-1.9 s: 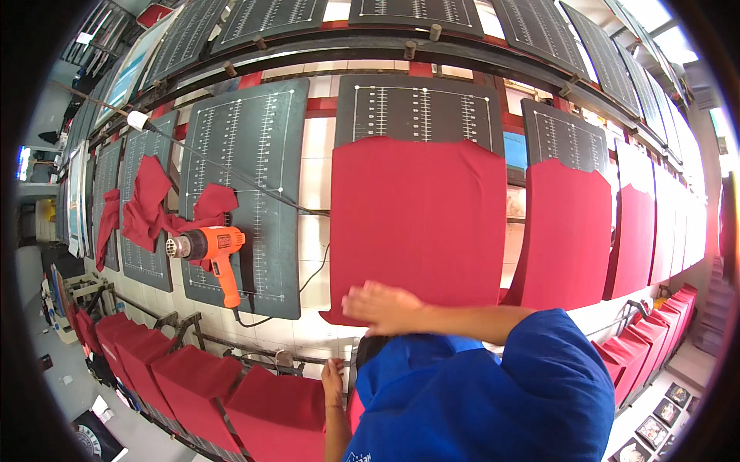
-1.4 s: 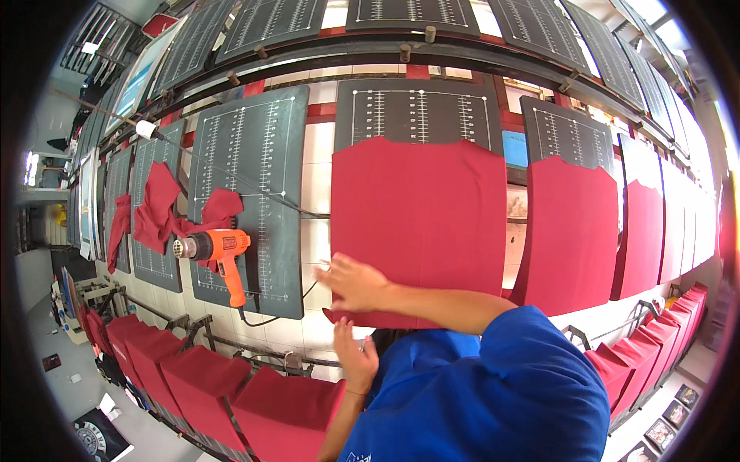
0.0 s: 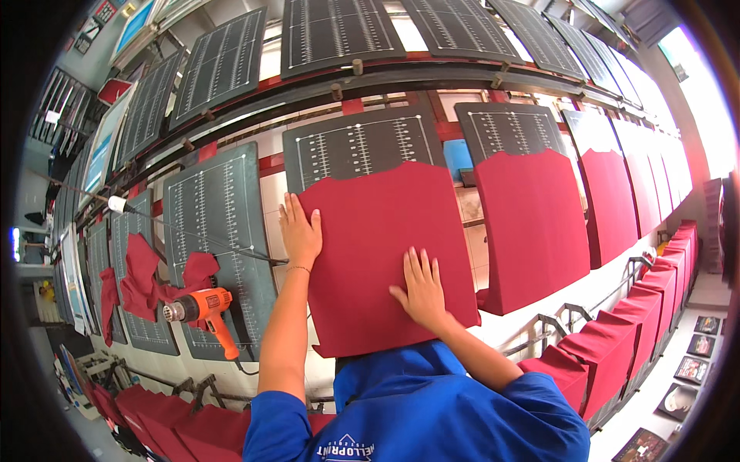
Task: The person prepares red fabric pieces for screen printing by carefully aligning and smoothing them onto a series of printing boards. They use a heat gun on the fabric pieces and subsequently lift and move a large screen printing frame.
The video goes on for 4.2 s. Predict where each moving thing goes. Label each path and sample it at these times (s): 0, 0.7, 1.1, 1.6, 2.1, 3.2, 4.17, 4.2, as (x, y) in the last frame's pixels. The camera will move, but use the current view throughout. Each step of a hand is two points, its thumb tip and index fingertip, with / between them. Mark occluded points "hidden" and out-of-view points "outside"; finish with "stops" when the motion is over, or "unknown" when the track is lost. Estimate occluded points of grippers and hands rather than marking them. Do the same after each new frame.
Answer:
orange heat gun: (208, 306) (208, 306) (208, 306) (208, 306) (247, 309) (560, 295) (549, 226) (550, 224)
left hand: (315, 213)/(291, 195) (323, 228)/(298, 208) (322, 226)/(295, 207) (259, 343)/(256, 335) (287, 353)/(278, 344) (422, 379)/(424, 375) (343, 301)/(347, 296) (324, 307)/(329, 302)
right hand: (392, 287)/(410, 253) (380, 187)/(407, 159) (402, 316)/(426, 288) (410, 357)/(430, 329) (265, 330)/(268, 309) (529, 310)/(533, 300) (537, 237)/(539, 230) (538, 236)/(540, 229)

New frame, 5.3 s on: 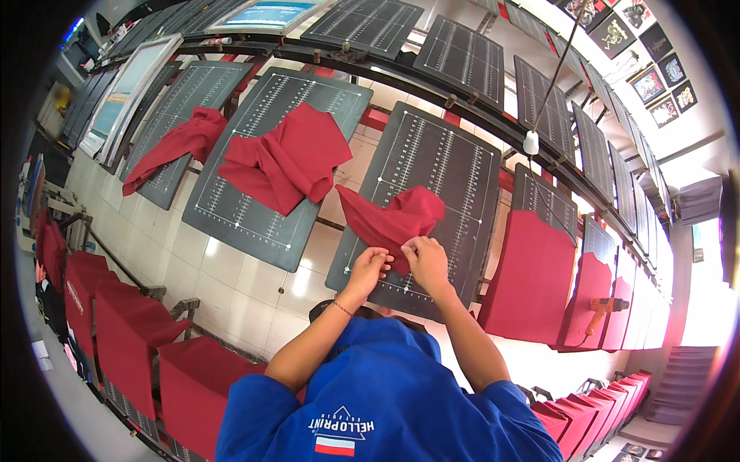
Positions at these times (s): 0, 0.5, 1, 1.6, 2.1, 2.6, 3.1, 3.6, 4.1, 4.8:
red fabric piece: (391, 222) (408, 221) (407, 220) (401, 219) (424, 242) (421, 245) (417, 246) (411, 238) (494, 189) (509, 225)
left hand: (383, 254)/(387, 251) (423, 274)/(418, 257) (424, 273)/(418, 264) (365, 193)/(360, 191) (465, 268)/(471, 260) (439, 315)/(442, 301) (439, 301)/(434, 285) (428, 284)/(428, 283) outside (154, 204)/(182, 210)
right hand: (405, 248)/(408, 248) (439, 239)/(436, 247) (436, 239)/(429, 242) (442, 205)/(444, 206) (514, 275)/(518, 256) (484, 252)/(470, 246) (482, 259)/(463, 252) (463, 269)/(455, 262) (678, 278)/(673, 270) (639, 344)/(630, 334)

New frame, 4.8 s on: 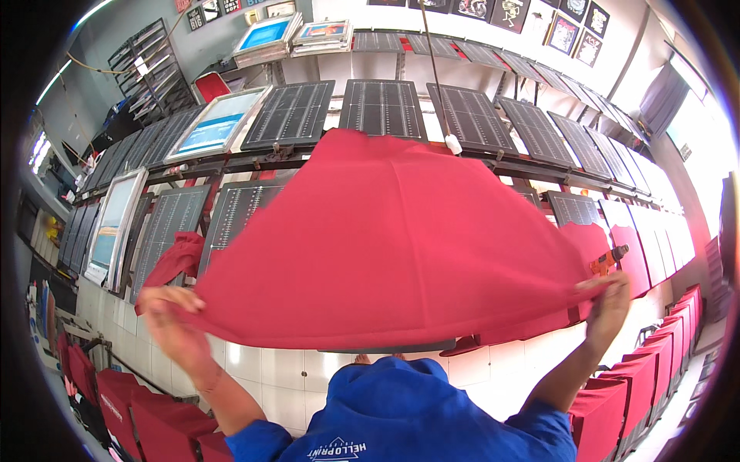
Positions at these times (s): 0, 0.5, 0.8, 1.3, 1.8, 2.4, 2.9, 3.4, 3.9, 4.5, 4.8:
red fabric piece: (387, 248) (386, 276) (383, 279) (381, 305) (383, 291) stops
left hand: (153, 300)/(170, 303) (310, 343)/(302, 337) (312, 314)/(317, 318) (303, 379)/(304, 388) (312, 254)/(326, 260) (311, 231)/(312, 235) (312, 232)/(310, 234) (326, 242)/(319, 237) (305, 327)/(316, 328) (305, 354)/(310, 360) (317, 410)/(320, 415)
right hand: (615, 282)/(602, 278) (476, 333)/(475, 329) (457, 306)/(439, 313) (464, 359)/(456, 362) (460, 250)/(445, 260) (452, 233)/(450, 235) (450, 235)/(449, 238) (417, 214)/(428, 202) (458, 310)/(460, 307) (371, 347)/(358, 322) (360, 246)/(366, 223)

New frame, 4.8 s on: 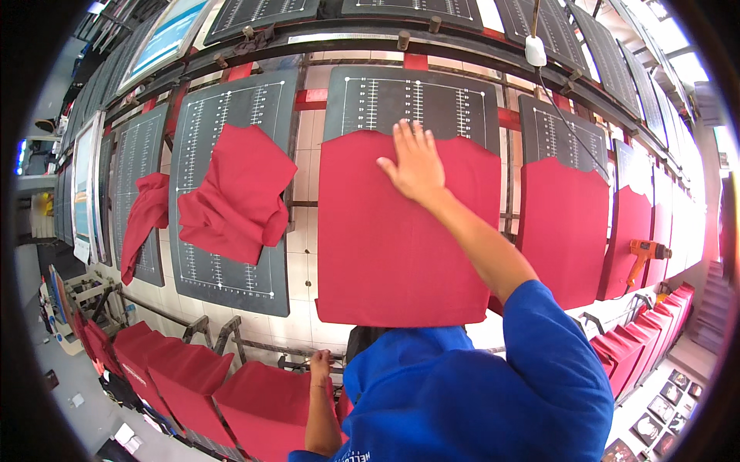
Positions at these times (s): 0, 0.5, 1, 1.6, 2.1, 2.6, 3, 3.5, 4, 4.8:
left hand: (326, 347)/(329, 351) (333, 362)/(337, 363) (372, 310)/(354, 287) (399, 168)/(381, 139) (414, 179)/(405, 147) (362, 271)/(350, 241) (355, 255)/(343, 227) (357, 258)/(343, 229) (356, 255)/(342, 227) (211, 239)/(213, 238)
right hand: (381, 179)/(392, 143) (332, 162)/(342, 125) (415, 167)/(430, 137) (455, 184)/(470, 153) (451, 301)/(480, 283) (418, 148)/(448, 125) (416, 265)/(445, 241) (422, 164)/(451, 141) (410, 310)/(439, 288) (269, 267)/(273, 255)

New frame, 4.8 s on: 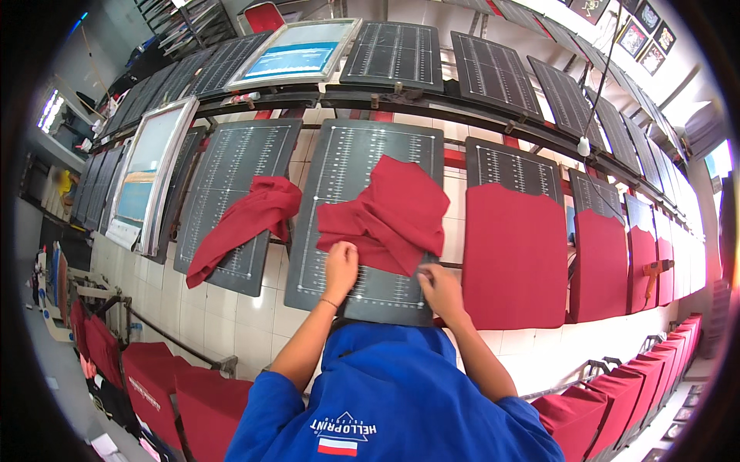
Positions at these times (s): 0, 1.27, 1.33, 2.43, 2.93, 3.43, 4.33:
red fabric piece: (387, 217) (346, 239) (349, 237) (336, 240) (354, 160) (281, 133) (370, 227)
left hand: (354, 249)/(353, 249) (298, 231)/(326, 235) (302, 240)/(327, 243) (238, 207)/(245, 207) (222, 52)/(216, 40) (101, 160)/(111, 150) (288, 278)/(298, 278)
right hand: (424, 277)/(427, 267) (333, 251)/(338, 240) (342, 250)/(342, 237) (457, 269)/(450, 270) (585, 94)/(587, 78) (641, 263)/(637, 235) (448, 296)/(448, 290)

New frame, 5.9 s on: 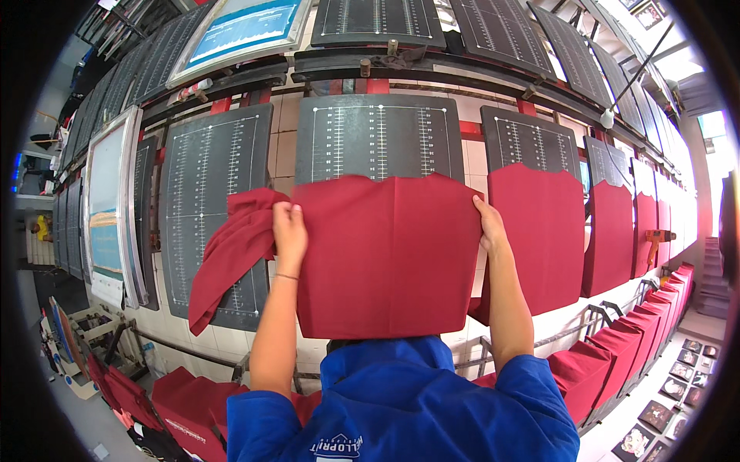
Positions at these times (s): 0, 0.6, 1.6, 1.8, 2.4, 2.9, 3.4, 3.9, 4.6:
left hand: (309, 203)/(305, 207) (285, 173)/(286, 177) (293, 275)/(315, 280) (293, 282)/(310, 287) (295, 304)/(304, 305) (320, 362)/(329, 365) (312, 363)/(313, 362) (362, 291)/(340, 266) (440, 327)/(445, 298)
right hand: (479, 199)/(469, 201) (472, 174)/(471, 177) (471, 248)/(462, 247) (466, 292)/(455, 290) (383, 189)/(389, 159) (350, 197)/(359, 165) (305, 198)/(311, 163) (432, 178)/(452, 155) (432, 194)/(449, 169)

